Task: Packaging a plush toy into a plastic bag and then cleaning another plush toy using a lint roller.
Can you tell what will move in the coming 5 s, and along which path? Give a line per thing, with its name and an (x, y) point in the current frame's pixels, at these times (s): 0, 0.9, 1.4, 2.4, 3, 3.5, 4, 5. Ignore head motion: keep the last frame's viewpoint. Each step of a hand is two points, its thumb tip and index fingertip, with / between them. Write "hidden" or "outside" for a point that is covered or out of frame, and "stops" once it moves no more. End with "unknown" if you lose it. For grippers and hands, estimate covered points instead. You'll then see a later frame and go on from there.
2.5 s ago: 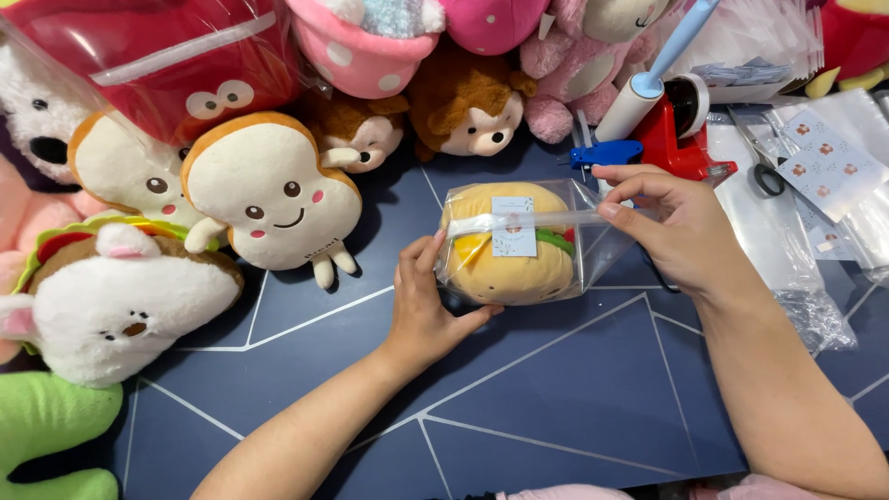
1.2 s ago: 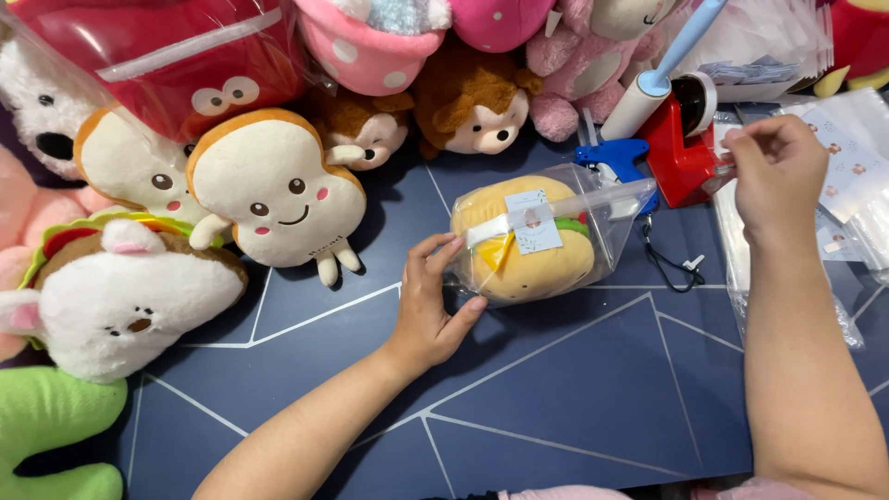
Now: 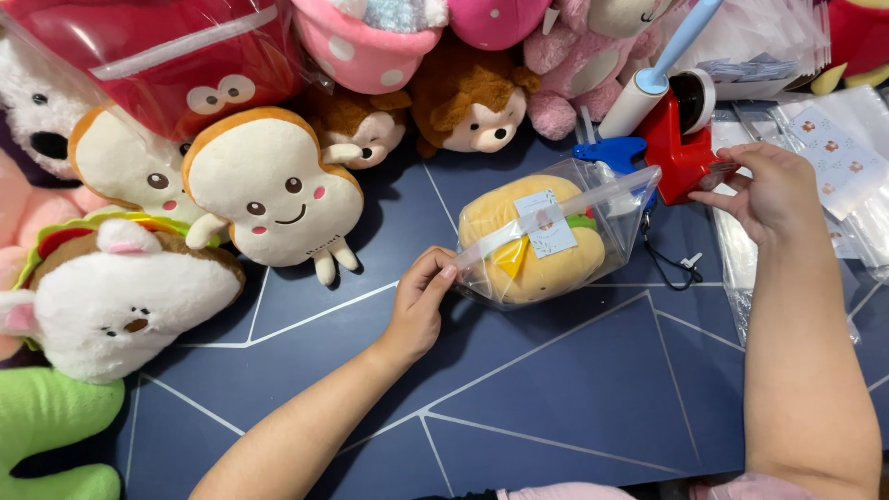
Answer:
left hand: (450, 265)/(459, 284) (453, 267)/(461, 286) (454, 268)/(462, 286) (441, 267)/(458, 266) (476, 290)/(479, 293) (482, 306)/(476, 314) (486, 312)/(476, 321) (451, 275)/(448, 288)
right hand: (725, 157)/(728, 161) (722, 167)/(723, 177) (713, 175)/(713, 182) (701, 180)/(704, 186) (698, 211)/(692, 209) (504, 299)/(501, 308) (492, 287)/(507, 290) (557, 163)/(584, 125)

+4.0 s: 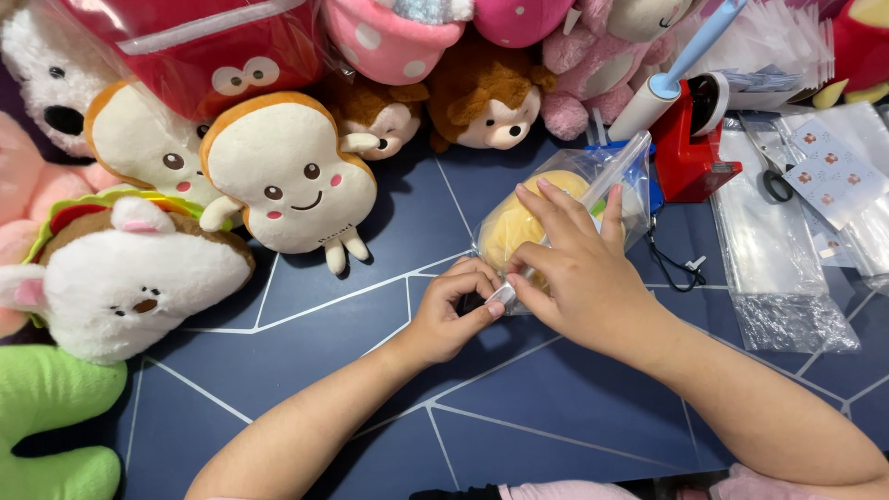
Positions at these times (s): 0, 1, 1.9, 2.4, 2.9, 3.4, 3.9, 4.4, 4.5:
burger plush toy in clear plastic bag: (551, 229) (545, 221) (528, 247) (512, 227) (508, 217) (515, 202) (515, 199) (450, 216) (395, 227)
left hand: (503, 303)/(492, 312) (466, 267)/(463, 280) (484, 287)/(449, 199) (451, 223)/(455, 216) (411, 206)/(431, 196) (428, 227)/(410, 183) (431, 208)/(428, 237) (400, 250)/(380, 204) (330, 272)/(306, 218)
right hand: (510, 279)/(525, 282) (590, 154)/(617, 118) (595, 233)/(571, 225) (578, 229)/(576, 204) (553, 246)/(561, 264) (554, 260)/(561, 273) (642, 190)/(630, 175) (536, 221)/(510, 177) (479, 304)/(463, 182)

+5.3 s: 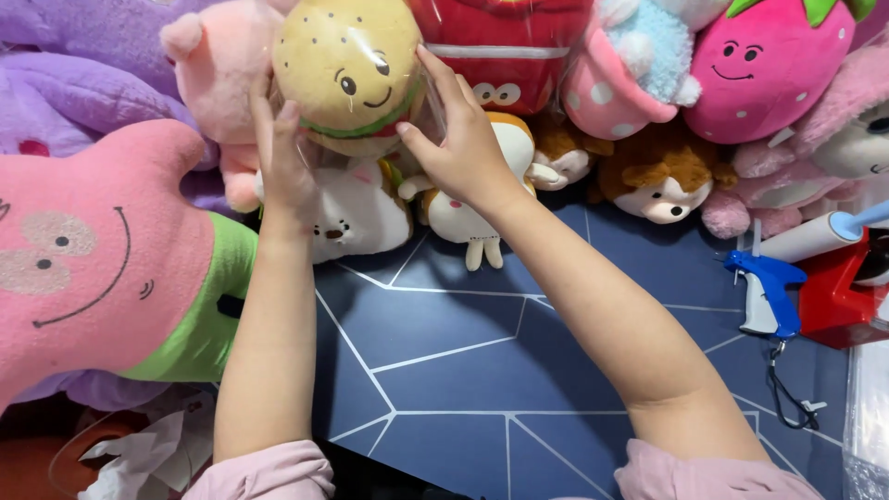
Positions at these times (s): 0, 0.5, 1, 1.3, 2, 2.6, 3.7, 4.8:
burger plush toy in clear plastic bag: (349, 67) (352, 65) (355, 63) (350, 47) (356, 57) stops
bread slice plush toy: (479, 183) (479, 183) (479, 183) (479, 183) (479, 183) (479, 183) (493, 199) (608, 287)
lint roller with blue handle: (827, 233) (827, 233) (827, 233) (827, 233) (827, 233) (827, 233) (827, 237) (660, 272)
left hand: (294, 105)/(267, 56) (309, 64)/(300, 28) (336, 101)/(283, 57) (361, 114)/(282, 34) (466, 264)/(454, 243) (587, 320)/(577, 306) (503, 244)/(436, 207) (597, 315)/(570, 241)
right hand: (403, 126)/(420, 48) (401, 111)/(418, 40) (424, 147)/(417, 88) (414, 112)/(405, 59) (490, 255)/(486, 208) (652, 320)/(656, 310) (881, 200)/outside (689, 328)/(690, 310)

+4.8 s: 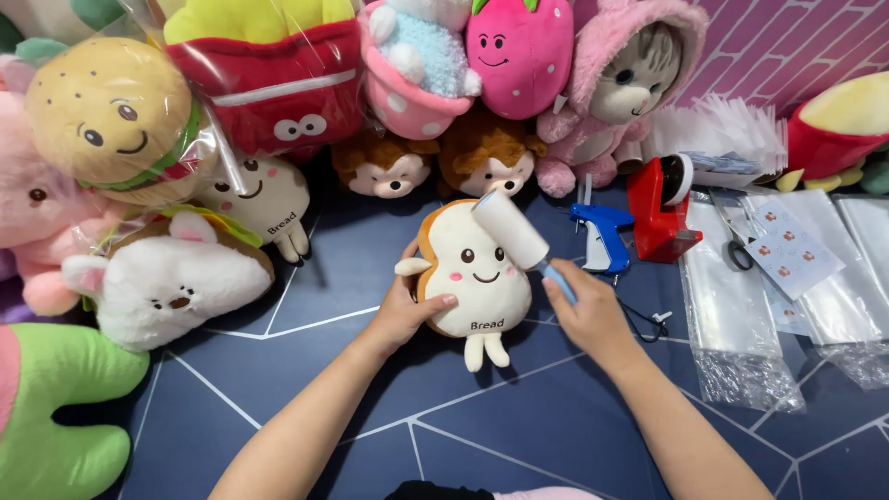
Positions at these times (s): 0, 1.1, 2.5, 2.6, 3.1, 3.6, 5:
lint roller with blue handle: (520, 240) (458, 346) (486, 293) (491, 295) (498, 290) (473, 304) (571, 239)
left hand: (462, 297)/(430, 236) (402, 249)/(436, 253) (450, 315)/(423, 241) (451, 311)/(424, 240) (466, 322)/(444, 249) (470, 331)/(449, 254) (471, 332)/(460, 274)
right hand: (544, 284)/(544, 268) (508, 360)/(505, 349) (531, 333)/(520, 318) (537, 329)/(525, 315) (539, 334)/(534, 321) (521, 346)/(512, 333) (592, 297)/(592, 280)

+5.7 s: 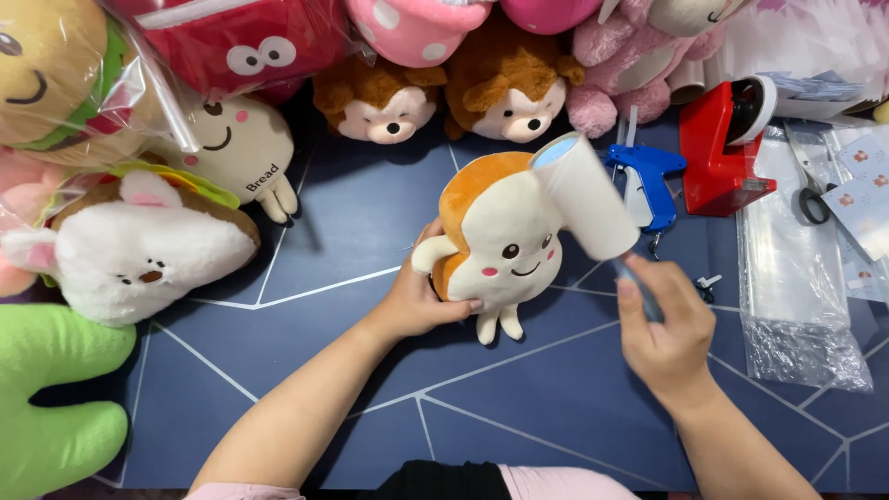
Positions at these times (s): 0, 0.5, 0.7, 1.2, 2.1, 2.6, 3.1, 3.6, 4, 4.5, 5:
bread slice plush toy: (500, 232) (502, 228) (498, 223) (481, 214) (469, 205) (452, 213) (454, 220) (467, 219) (476, 233) (476, 235) (476, 240)
lint roller with blue handle: (590, 207) (502, 276) (571, 208) (454, 308) (484, 270) (526, 252) (544, 272) (458, 315) (491, 274) (506, 274) (458, 342)
left hand: (483, 303)/(465, 247) (480, 305)/(465, 227) (461, 279)/(455, 232) (400, 229)/(439, 189) (426, 214)/(430, 196) (415, 230)/(437, 215) (401, 207)/(448, 219) (397, 203)/(454, 214) (420, 222)/(435, 193) (417, 222)/(441, 194) (408, 219)/(447, 201)
right hand: (627, 277)/(625, 260) (561, 325)/(550, 307) (604, 271)/(604, 250) (521, 338)/(506, 322) (534, 313)/(524, 296) (563, 299)/(561, 286) (587, 308)/(590, 277) (529, 341)/(504, 324) (550, 319)/(539, 298) (561, 321)/(557, 294) (538, 362)/(511, 342)

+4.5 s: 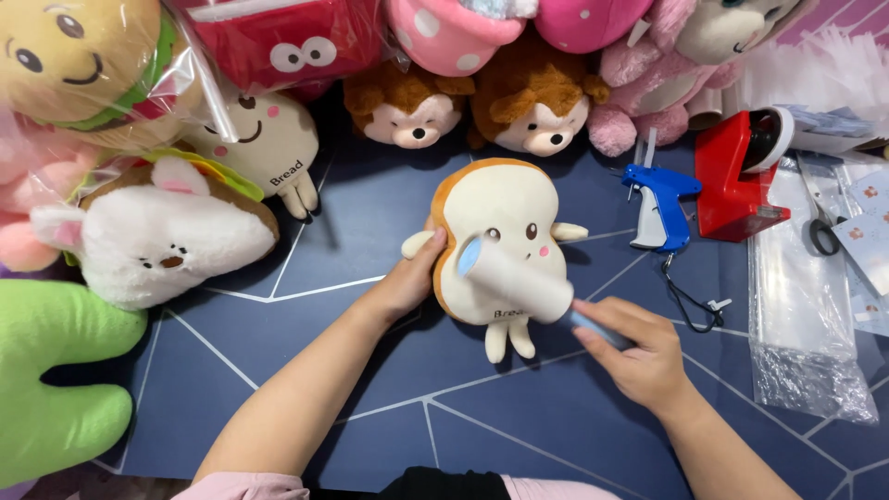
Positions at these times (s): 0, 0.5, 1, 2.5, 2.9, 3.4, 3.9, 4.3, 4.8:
bread slice plush toy: (497, 243) (497, 247) (491, 261) (472, 233) (468, 221) (489, 253) (491, 252) (489, 249) (487, 243)
lint roller with blue handle: (525, 283) (474, 347) (553, 242) (545, 272) (482, 319) (545, 219) (483, 332) (501, 286) (551, 234)
left hand: (442, 226)/(464, 201) (433, 222)/(470, 208) (439, 220)/(479, 228) (411, 196)/(466, 213) (400, 200)/(460, 201) (439, 225)/(447, 181) (431, 216)/(461, 194) (438, 212)/(455, 186) (429, 211)/(449, 186)
right hand: (578, 332)/(575, 306) (552, 372)/(527, 351) (596, 302)/(595, 277) (592, 308)/(581, 317) (539, 344)/(549, 350) (601, 287)/(596, 256) (566, 371)/(544, 342) (563, 337)/(548, 313) (599, 296)/(589, 270)

